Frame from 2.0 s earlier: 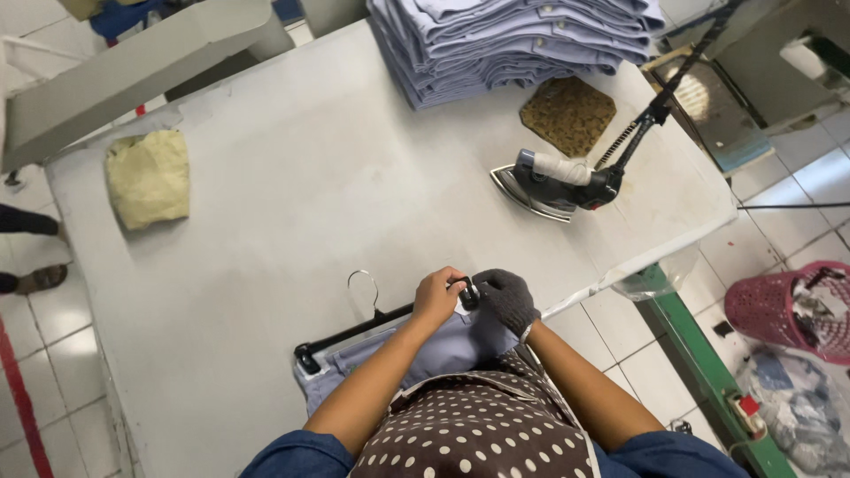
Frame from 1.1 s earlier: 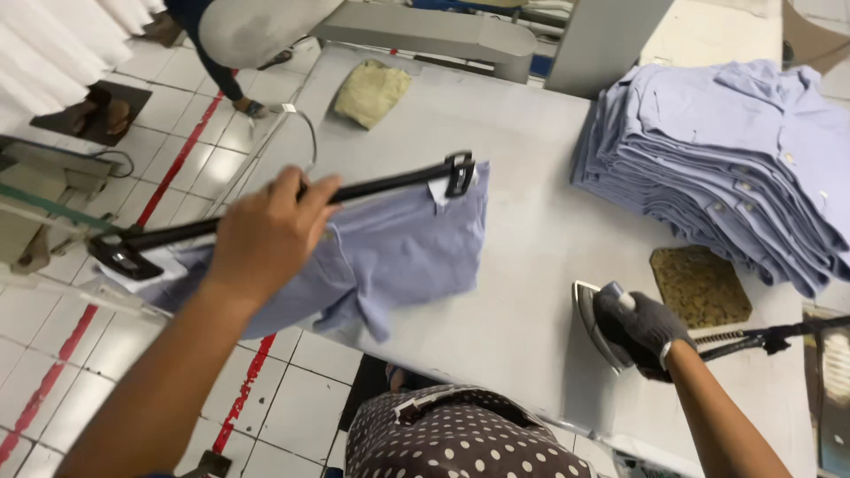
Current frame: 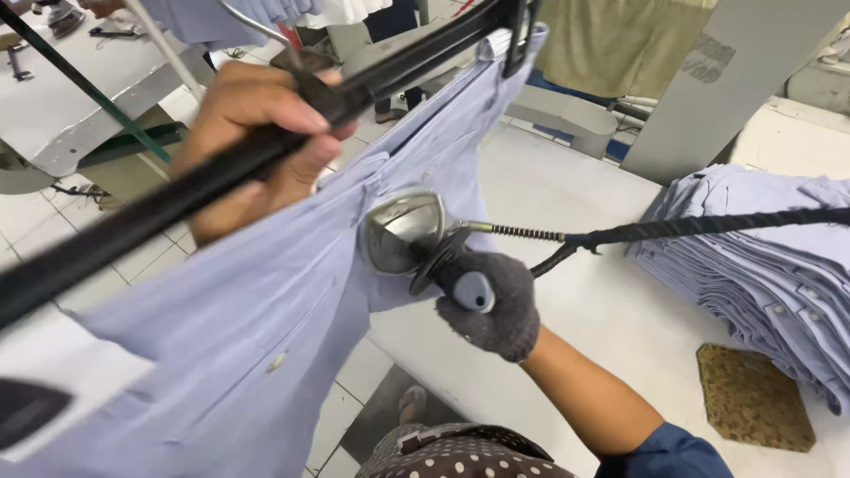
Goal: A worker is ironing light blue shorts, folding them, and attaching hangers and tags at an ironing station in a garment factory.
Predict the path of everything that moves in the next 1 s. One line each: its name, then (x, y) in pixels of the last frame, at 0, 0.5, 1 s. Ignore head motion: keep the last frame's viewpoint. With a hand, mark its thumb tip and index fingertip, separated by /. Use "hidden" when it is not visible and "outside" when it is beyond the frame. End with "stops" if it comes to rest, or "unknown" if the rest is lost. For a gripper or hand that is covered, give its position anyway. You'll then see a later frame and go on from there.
light blue shorts: (286, 312) (289, 361) (414, 190)
black clip hanger: (325, 113) (262, 193) (337, 239)
steam iron: (432, 250) (468, 245) (416, 365)
left hand: (341, 147)/(323, 131) (261, 236)/(238, 237) (377, 278)/(339, 217)
right hand: (447, 299)/(453, 276) (497, 273)/(495, 269) (434, 378)/(438, 371)

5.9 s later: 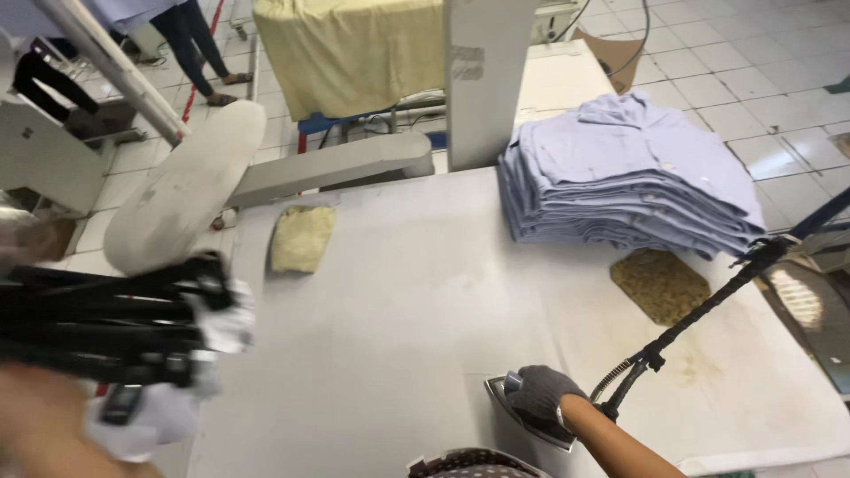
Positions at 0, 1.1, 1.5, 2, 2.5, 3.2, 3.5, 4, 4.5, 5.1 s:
steam iron: (531, 409) (686, 320) (700, 324) stops
light blue shorts: (631, 149) (631, 149) (653, 154) (441, 358) (420, 387) (443, 356) (416, 326) (445, 359) (438, 361) (444, 365)
right hand: (515, 399)/(524, 399) (673, 303)/(677, 307) (741, 262)/(746, 254) outside (526, 448)/(531, 427) (570, 364)/(571, 368) (550, 277)/(554, 288) (557, 420)/(567, 396) (528, 462)/(532, 442) (535, 352)/(544, 356)

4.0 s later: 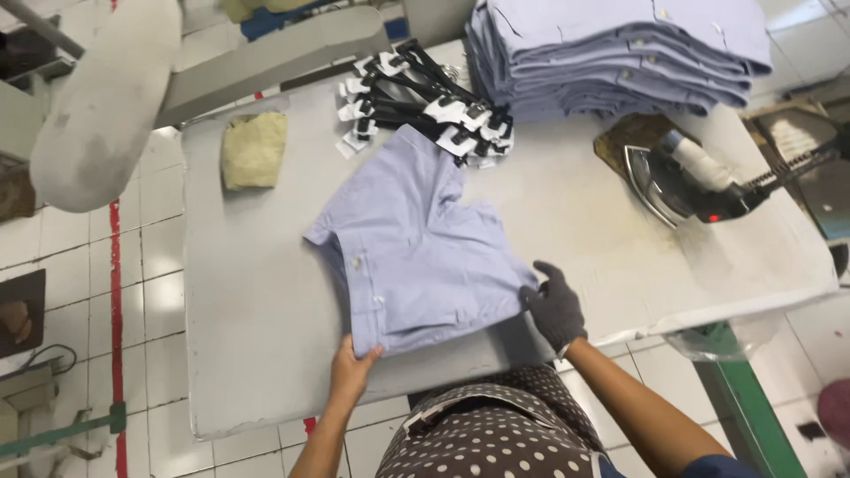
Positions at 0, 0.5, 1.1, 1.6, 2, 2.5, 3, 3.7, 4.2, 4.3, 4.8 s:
steam iron: (680, 183) (680, 183) (680, 183) (680, 183) (680, 183) (680, 183) (670, 182) (523, 224) (489, 220) (513, 219) (486, 229)
left hand: (378, 350)/(362, 336) (474, 240)/(490, 211) (473, 246)/(482, 215) (453, 223)/(435, 209) (493, 221)/(483, 215) (502, 275)/(495, 244) (512, 259)/(492, 230) (452, 221)/(447, 216) (438, 214)/(439, 219) (438, 213)/(437, 216) (562, 349)/(545, 311)
right hand: (525, 294)/(537, 271) (504, 337)/(508, 320) (508, 236)/(519, 240) (485, 212)/(496, 217) (524, 291)/(530, 280) (529, 312)/(533, 295) (643, 168)/(655, 164) (495, 219)/(506, 210) (466, 219)/(478, 209) (489, 219)/(501, 209) (464, 238)/(473, 227)

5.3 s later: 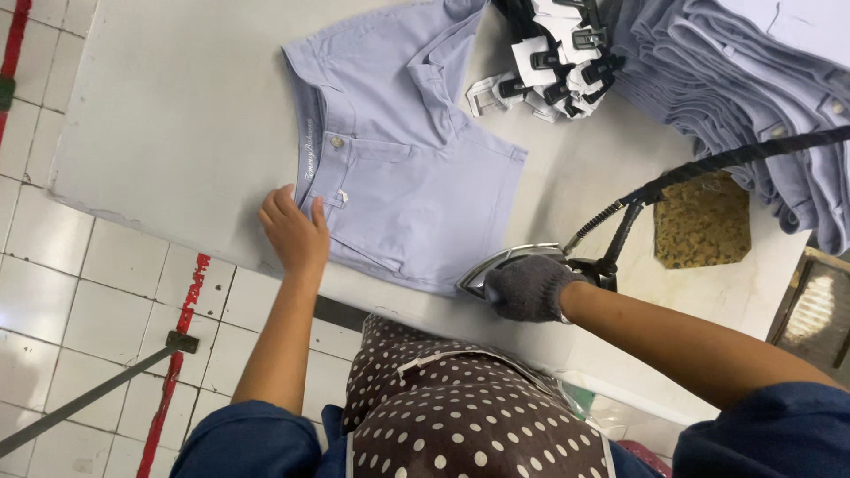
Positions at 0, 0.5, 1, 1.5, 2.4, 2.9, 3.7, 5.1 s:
steam iron: (525, 275) (451, 257) (590, 298) (589, 287) (591, 309) (512, 281) (550, 253) (624, 273)
light blue shorts: (402, 149) (400, 150) (401, 154) (401, 154) (401, 154) (401, 154) (403, 159) (357, 289)
left hand: (330, 211)/(306, 197) (315, 200)/(303, 221) (428, 273)/(431, 242) (465, 330)/(479, 303) (476, 323)/(489, 294) (330, 199)/(299, 191) (317, 201)/(308, 209) (250, 297)/(264, 291)
right hand: (496, 317)/(497, 295) (417, 297)/(423, 283) (567, 316)/(569, 295) (565, 293)/(579, 278) (568, 322)/(578, 302) (488, 298)/(501, 284) (522, 237)/(542, 225) (450, 281)/(450, 277)

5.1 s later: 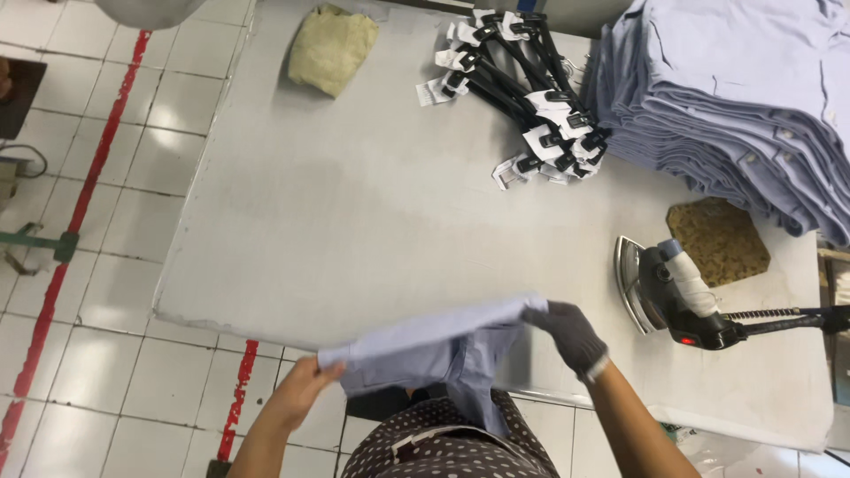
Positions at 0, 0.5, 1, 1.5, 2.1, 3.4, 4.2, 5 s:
steam iron: (668, 292) (668, 292) (668, 292) (668, 292) (668, 292) (668, 292) (665, 287) (533, 315)
light blue shorts: (438, 345) (429, 299) (424, 302) (453, 302) (438, 296) (441, 290) (430, 299) (430, 299)
left hand: (347, 367)/(353, 363) (360, 226)/(365, 230) (415, 213)/(408, 200) (507, 237)/(504, 228) (470, 372)/(490, 330) (528, 223)/(517, 219) (538, 334)/(522, 300) (484, 379)/(485, 369)
right hand: (525, 318)/(520, 319) (523, 245)/(526, 252) (503, 318)/(514, 283) (529, 355)/(529, 355) (522, 340)/(528, 332) (517, 347)/(525, 328) (664, 286)/(692, 263) (516, 355)/(505, 332)

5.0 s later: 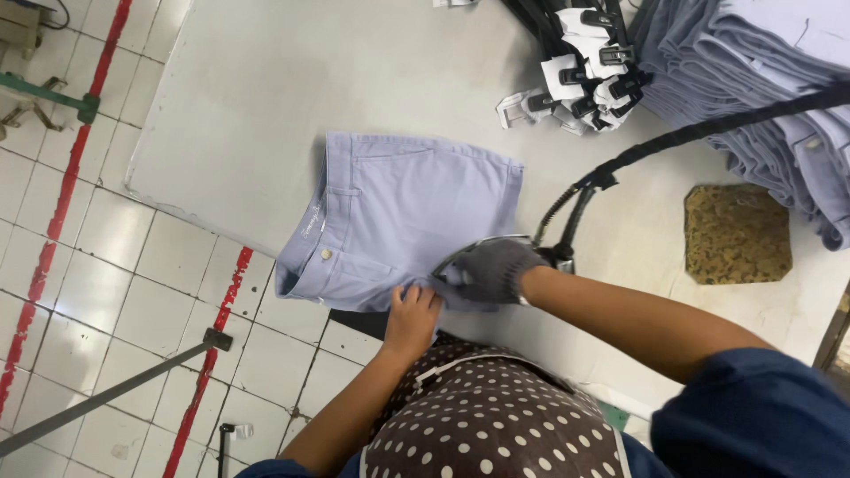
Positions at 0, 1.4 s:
steam iron: (491, 268) (498, 191)
light blue shorts: (398, 226) (421, 238)
left hand: (436, 318)/(437, 309) (366, 140)/(363, 152)
right hand: (454, 304)/(455, 279) (474, 196)/(494, 182)

